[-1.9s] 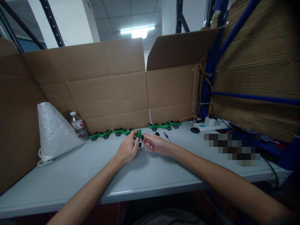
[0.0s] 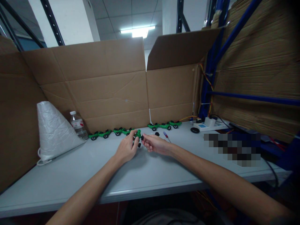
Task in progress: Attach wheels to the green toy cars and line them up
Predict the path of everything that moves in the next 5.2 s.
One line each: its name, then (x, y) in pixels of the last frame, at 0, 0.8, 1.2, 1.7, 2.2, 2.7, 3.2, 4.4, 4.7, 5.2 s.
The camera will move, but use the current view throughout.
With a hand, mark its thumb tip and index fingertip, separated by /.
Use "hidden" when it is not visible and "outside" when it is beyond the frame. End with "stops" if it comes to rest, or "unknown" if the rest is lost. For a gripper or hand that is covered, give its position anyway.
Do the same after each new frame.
right hand: (142, 134)/(144, 144) (142, 133)/(144, 143) (142, 134)/(144, 144) (142, 136)/(144, 143) (143, 140)/(145, 143) (140, 139)/(146, 143) (142, 141)/(144, 143) (142, 135)/(144, 141) (142, 136)/(143, 141) (140, 138)/(145, 141)

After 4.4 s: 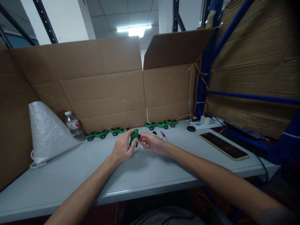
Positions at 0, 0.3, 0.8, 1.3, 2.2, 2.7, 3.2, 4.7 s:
left hand: (136, 140)/(135, 131) (134, 141)/(135, 132) (134, 137)/(135, 132) (133, 133)/(137, 136) (135, 138)/(137, 133) (139, 142)/(137, 132) (136, 139)/(137, 133) (135, 137)/(137, 134)
right hand: (139, 134)/(141, 141) (139, 136)/(140, 141) (137, 138)/(142, 140) (139, 141)/(140, 141) (139, 135)/(141, 143) (141, 135)/(142, 140) (140, 139)/(142, 139) (139, 136)/(141, 144)

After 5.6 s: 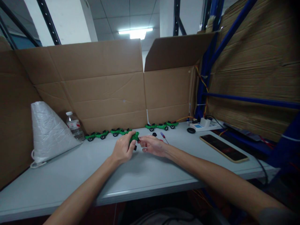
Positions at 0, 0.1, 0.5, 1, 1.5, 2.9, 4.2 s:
left hand: (135, 141)/(136, 134) (135, 139)/(137, 134) (131, 133)/(137, 137) (133, 133)/(139, 138) (136, 140)/(136, 133) (131, 133)/(138, 137) (125, 130)/(137, 138)

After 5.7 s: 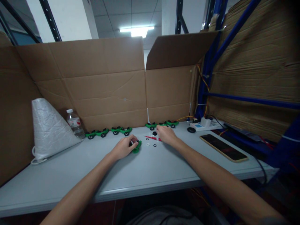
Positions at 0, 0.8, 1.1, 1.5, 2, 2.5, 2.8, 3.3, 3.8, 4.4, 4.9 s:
slim red tool: (154, 139) (154, 125) (155, 134) hidden hidden hidden hidden hidden hidden (154, 134) (155, 135)
left hand: (138, 143)/(138, 142) (134, 139)/(133, 141) (138, 142)/(137, 143) (143, 147)/(141, 147) (143, 148)/(142, 147) (142, 147)/(140, 146) (141, 147)/(139, 146) (142, 147)/(139, 147) (141, 147)/(139, 147) (141, 144)/(141, 144) (139, 142)/(141, 143)
right hand: (157, 131)/(158, 132) (159, 127)/(158, 128) (158, 135)/(157, 135) (152, 137)/(151, 138) (154, 138)/(151, 139) (150, 136)/(147, 137) (142, 138)/(140, 141) (141, 143)/(141, 144) (141, 143)/(141, 144) (156, 130)/(156, 131) (158, 132)/(158, 132)

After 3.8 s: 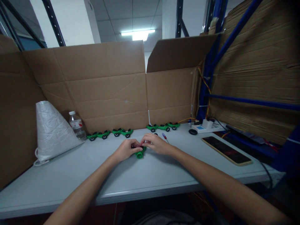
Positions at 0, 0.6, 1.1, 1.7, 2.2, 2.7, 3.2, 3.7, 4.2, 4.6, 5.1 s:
purple-handled screwdriver: (166, 138) hidden hidden hidden (149, 131) (145, 136) stops
left hand: (143, 149)/(140, 149) (143, 146)/(142, 146) (140, 144)/(142, 145) (136, 146)/(142, 148) (145, 153)/(143, 150) (146, 153)/(144, 153) stops
right hand: (142, 145)/(142, 146) (157, 131)/(157, 132) (159, 134)/(160, 134) (163, 133)/(164, 133) (149, 127)/(148, 128) (145, 133)/(144, 133) (144, 136)/(144, 134) (142, 134)/(143, 132) (144, 132)/(144, 133) (143, 131)/(144, 132) (144, 131)/(141, 132)

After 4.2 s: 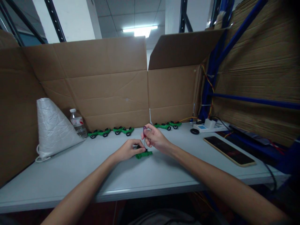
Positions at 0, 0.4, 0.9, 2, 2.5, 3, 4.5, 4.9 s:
right hand: (145, 131)/(145, 131) (144, 130)/(145, 131) (145, 129)/(142, 130) (142, 133)/(142, 134) (143, 133)/(139, 129) (142, 132)/(146, 132) (145, 134)/(142, 136) (141, 135)/(142, 137)

